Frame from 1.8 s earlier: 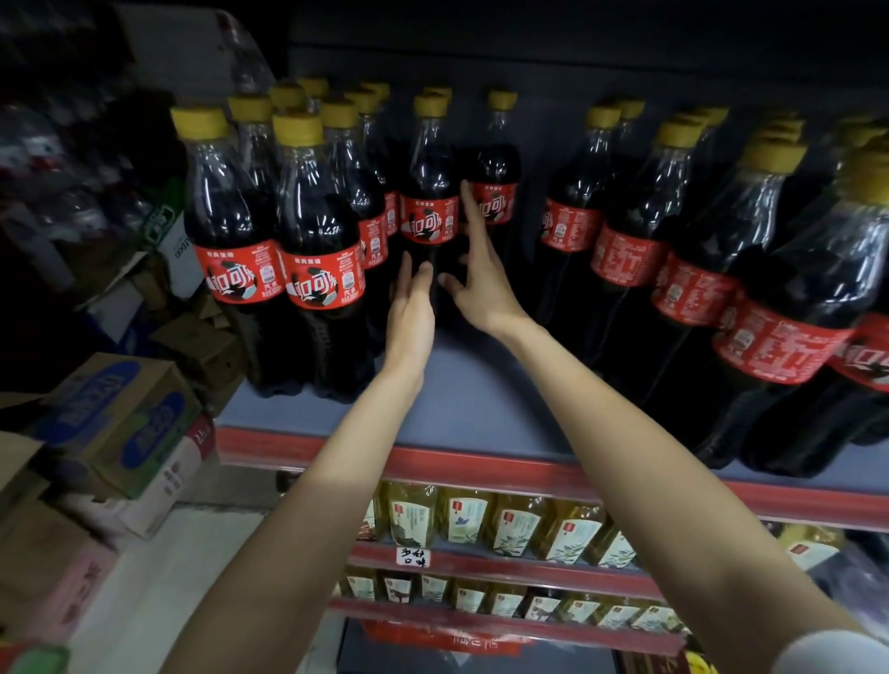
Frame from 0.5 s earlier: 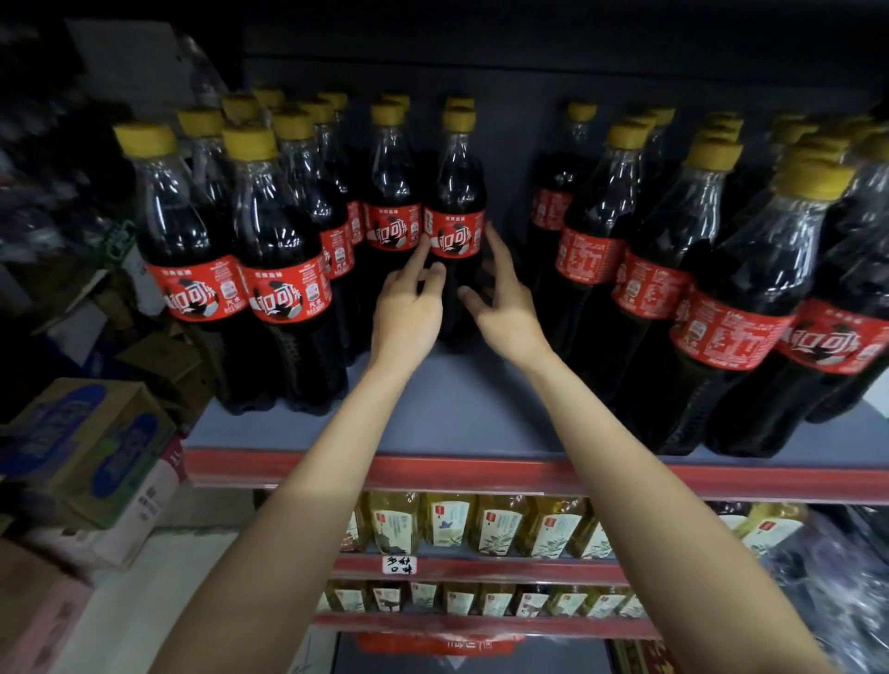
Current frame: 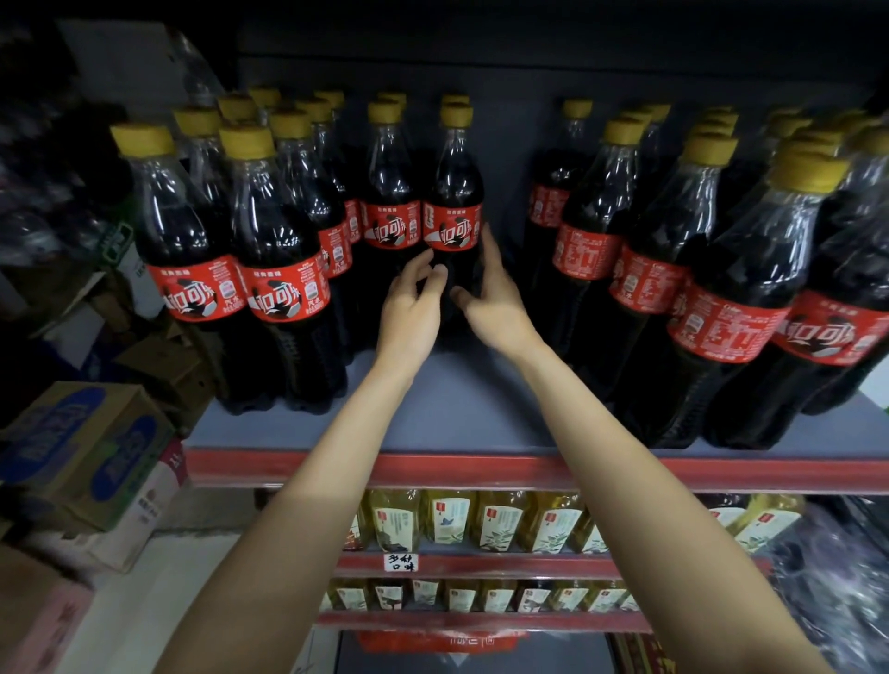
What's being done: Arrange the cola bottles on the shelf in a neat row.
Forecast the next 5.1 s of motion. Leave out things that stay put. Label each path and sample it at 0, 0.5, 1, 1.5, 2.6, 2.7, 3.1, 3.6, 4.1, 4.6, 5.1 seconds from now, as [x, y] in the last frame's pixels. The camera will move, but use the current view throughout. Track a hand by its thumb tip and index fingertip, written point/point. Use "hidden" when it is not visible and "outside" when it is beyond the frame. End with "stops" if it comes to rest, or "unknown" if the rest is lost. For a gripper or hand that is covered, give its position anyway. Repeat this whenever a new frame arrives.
cola bottle with yellow cap: [585, 252] [585, 252] [503, 265] [401, 256] [384, 252] stops
cola bottle with yellow cap: [722, 324] [722, 324] [722, 324] [722, 324] [727, 327] [730, 328] [644, 324] [502, 284] [466, 262] [461, 253] [493, 261]
left hand: [440, 269]/[436, 248] [568, 250]/[561, 238] [477, 295]/[479, 259] [381, 315]/[379, 287] [692, 384]/[662, 312] [712, 388]/[663, 308] [637, 379]/[590, 303] [507, 324]/[450, 254] [453, 304]/[421, 252] [434, 290]/[422, 250] [599, 295]/[601, 266]
right hand: [454, 294]/[484, 222] [536, 358]/[586, 295] [469, 321]/[530, 243] [376, 306]/[433, 240] [701, 395]/[766, 342] [703, 397]/[768, 339] [637, 387]/[653, 320] [459, 358]/[512, 275] [431, 319]/[489, 256] [422, 305]/[479, 250] [625, 369]/[669, 313]

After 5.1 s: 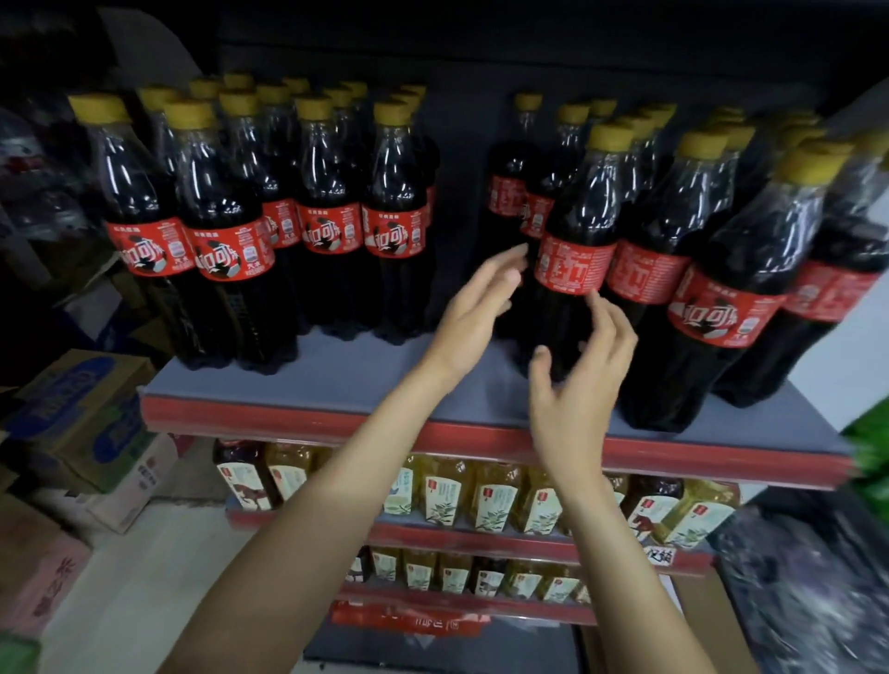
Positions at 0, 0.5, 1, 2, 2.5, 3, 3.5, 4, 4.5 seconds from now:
cola bottle with yellow cap: [574, 264] [451, 269] [331, 259] [303, 256] stops
cola bottle with yellow cap: [724, 308] [724, 308] [724, 308] [724, 308] [694, 321] [500, 286] [388, 260] [376, 262] [376, 262]
left hand: [519, 274]/[529, 248] [417, 302]/[415, 252] [305, 306]/[288, 246] [574, 337]/[586, 297] [645, 354]/[647, 295] [478, 325]/[463, 270] [338, 319]/[317, 268] [395, 319]/[372, 265] [493, 226]/[470, 179]
right hand: [547, 346]/[589, 295] [424, 333]/[487, 240] [313, 317]/[365, 221] [650, 362]/[694, 337] [643, 362]/[753, 309] [472, 336]/[541, 266] [362, 322]/[426, 245] [448, 317]/[481, 264] [532, 313]/[517, 279]

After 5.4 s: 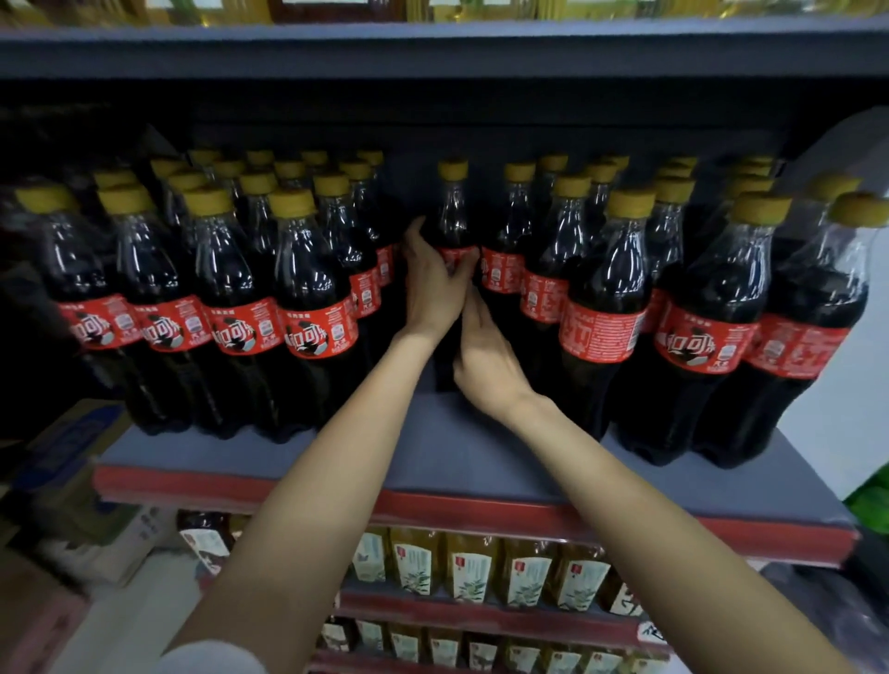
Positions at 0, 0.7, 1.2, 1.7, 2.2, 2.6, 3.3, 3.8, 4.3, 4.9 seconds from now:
cola bottle with yellow cap: [453, 257] [434, 254] [425, 247] [425, 241] [425, 241] hidden hidden hidden hidden hidden
cola bottle with yellow cap: [501, 270] [501, 270] [501, 270] [501, 270] [453, 278] [435, 273] [442, 282] stops
cola bottle with yellow cap: [545, 296] [545, 296] [545, 296] [545, 296] [545, 296] [545, 296] [545, 296] [535, 297] [434, 299] [411, 294]
left hand: [473, 252]/[423, 218] [417, 278]/[415, 264] [408, 270]/[412, 270] [496, 297]/[460, 245] [467, 295]/[415, 235] [440, 312]/[409, 263] [454, 323]/[456, 285] [550, 337]/[501, 264] [438, 349]/[407, 289] [418, 367]/[393, 299]
right hand: [467, 354]/[470, 278] [436, 308]/[446, 257] [420, 306]/[430, 251] [476, 378]/[509, 310] [466, 365]/[485, 288] [448, 328]/[465, 280] [503, 367]/[493, 333] [523, 415]/[548, 344] [433, 370]/[472, 289] [414, 366]/[447, 276]

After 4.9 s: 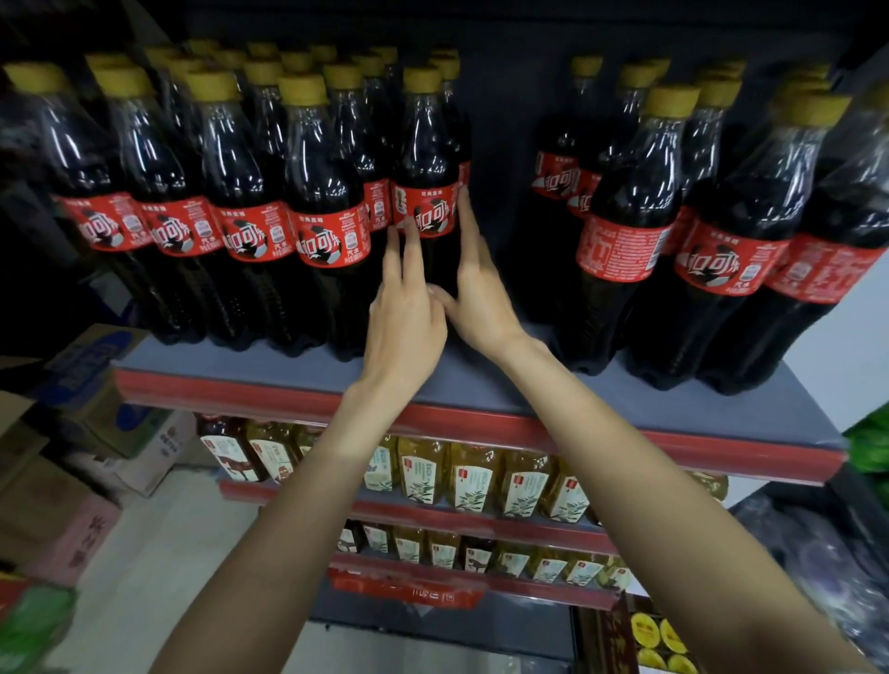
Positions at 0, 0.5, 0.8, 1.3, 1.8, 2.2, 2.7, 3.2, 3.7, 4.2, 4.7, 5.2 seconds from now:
cola bottle with yellow cap: [621, 249] [620, 249] [578, 251] [445, 256] [407, 241] stops
cola bottle with yellow cap: [556, 174] [556, 174] [556, 174] [556, 174] [556, 174] [556, 174] [559, 173] [554, 174] [537, 168] [525, 167] [511, 162] [536, 135]
left hand: [430, 286]/[407, 212] [581, 286]/[569, 235] [543, 288]/[535, 237] [459, 286]/[395, 216] [412, 286]/[361, 218] [457, 298]/[458, 269] [555, 203]/[526, 135] [548, 201]/[528, 125] [520, 197]/[512, 137] [431, 257]/[440, 209] [427, 258]/[429, 207] [599, 207]/[563, 154]
right hand: [425, 287]/[463, 192] [591, 321]/[648, 269] [531, 313]/[614, 239] [424, 324]/[451, 237] [398, 306]/[447, 210] [471, 303]/[491, 243] [567, 314]/[575, 260] [551, 296]/[563, 233] [497, 286]/[524, 214] [532, 250]/[520, 181] [512, 252]/[511, 181] [538, 310]/[592, 242]

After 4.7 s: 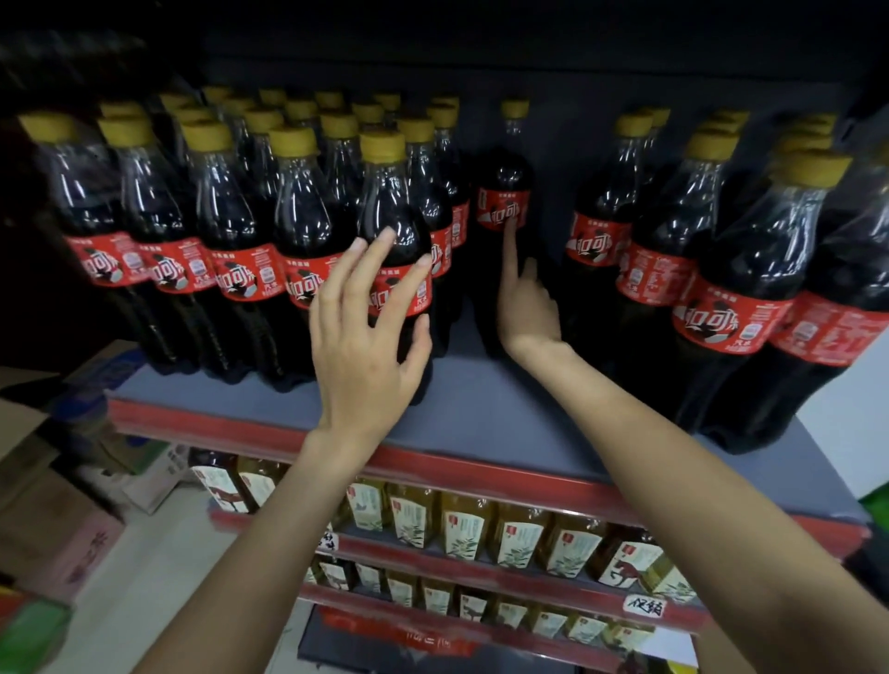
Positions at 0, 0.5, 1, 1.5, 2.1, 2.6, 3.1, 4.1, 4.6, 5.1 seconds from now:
cola bottle with yellow cap: [503, 208] [516, 191] [516, 191] hidden hidden hidden hidden hidden hidden hidden
cola bottle with yellow cap: [597, 239] [598, 239] [531, 242] [508, 230] [533, 237] [533, 237] [533, 237] [533, 237] hidden hidden
cola bottle with yellow cap: [654, 275] [654, 275] [654, 275] [654, 275] [646, 273] [565, 266] [492, 254] [482, 253] stops
cola bottle with yellow cap: [728, 317] [728, 317] [728, 317] [728, 317] [728, 317] [728, 317] [728, 317] [698, 316] [527, 298] [470, 288]
left hand: [416, 301]/[417, 253] [597, 251]/[562, 197] [537, 246]/[494, 183] [512, 256]/[476, 206] [613, 248]/[615, 232] [539, 270]/[541, 239] [496, 277]/[477, 239] [663, 330]/[653, 285] [437, 364]/[433, 306] [423, 365]/[375, 295]
right hand: [512, 291]/[510, 221] [534, 352]/[591, 285] [521, 312]/[571, 238] [494, 273]/[537, 217] [557, 386]/[635, 324] [534, 344]/[606, 256] [475, 313]/[531, 242] [642, 385]/[763, 304] [497, 369]/[592, 262] [451, 360]/[521, 261]

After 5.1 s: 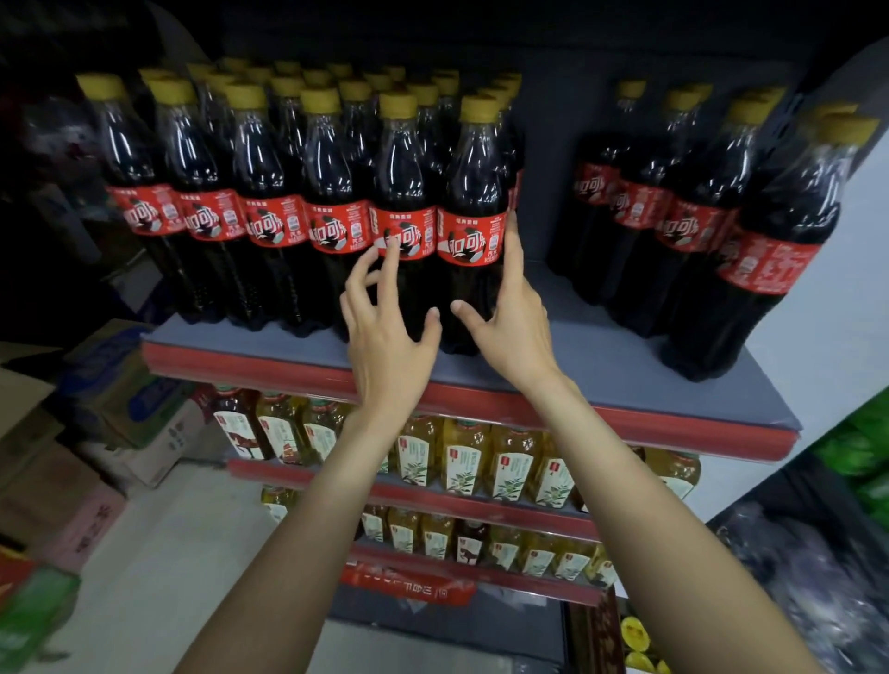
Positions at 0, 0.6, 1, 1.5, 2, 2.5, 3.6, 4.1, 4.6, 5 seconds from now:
cola bottle with yellow cap: [596, 182] [596, 182] [595, 184] [577, 191] [564, 184] [555, 177] [562, 152] hidden hidden hidden
cola bottle with yellow cap: [638, 204] [638, 204] [638, 204] [638, 204] [638, 204] [638, 204] [576, 202] [566, 198] [557, 196] [566, 193]
left hand: [430, 303]/[389, 240] [588, 246]/[569, 194] [604, 219]/[572, 161] [584, 221]/[545, 162] [555, 199]/[541, 172] [563, 202]/[539, 174] [575, 204]/[536, 160] [563, 232]/[543, 169] [559, 238]/[540, 175] [628, 223]/[632, 186]
right hand: [454, 301]/[515, 211] [585, 315]/[615, 256] [595, 310]/[623, 244] [566, 293]/[588, 223] [546, 279]/[578, 209] [543, 275]/[562, 208] [570, 260]/[606, 195] [555, 251]/[597, 175] [547, 251]/[582, 183] [674, 291]/[669, 257]

